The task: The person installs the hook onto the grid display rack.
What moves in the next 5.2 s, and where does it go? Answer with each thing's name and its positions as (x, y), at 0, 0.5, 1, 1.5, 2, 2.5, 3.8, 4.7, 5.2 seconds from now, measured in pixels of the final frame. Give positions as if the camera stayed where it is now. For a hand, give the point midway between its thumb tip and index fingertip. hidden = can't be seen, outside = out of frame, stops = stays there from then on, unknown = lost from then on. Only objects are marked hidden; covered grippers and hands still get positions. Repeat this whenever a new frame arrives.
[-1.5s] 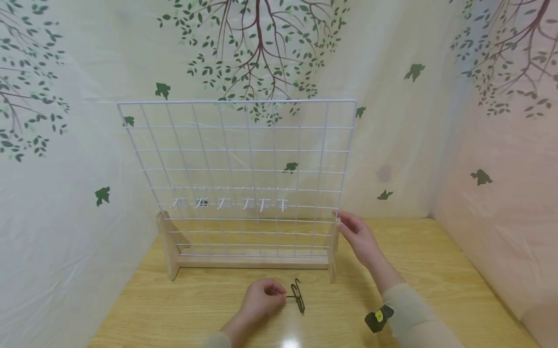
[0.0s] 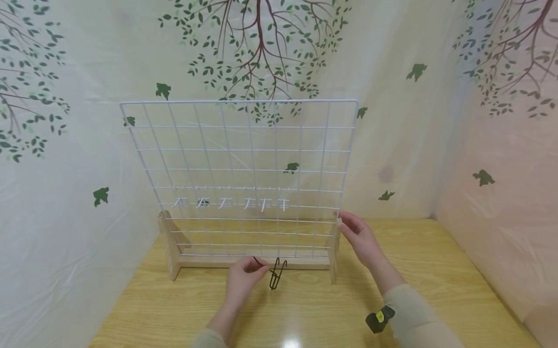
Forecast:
black wire hook: (275, 275) (261, 258) (249, 246) (223, 234) (199, 230) (190, 230) stops
left hand: (268, 266) (253, 252) (238, 242) (210, 231) (186, 228) (178, 228) (181, 232) (185, 235) (186, 238)

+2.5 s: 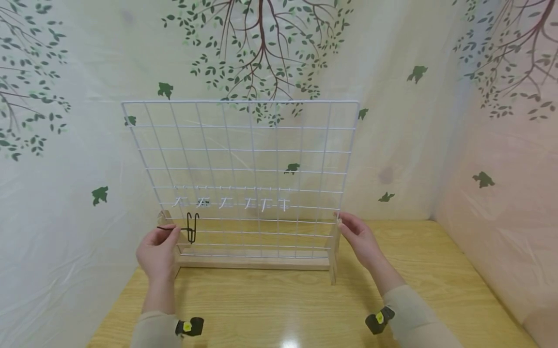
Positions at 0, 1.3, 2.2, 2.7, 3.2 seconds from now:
left hand: (179, 227) (181, 231) (185, 235) (186, 238) (197, 248)

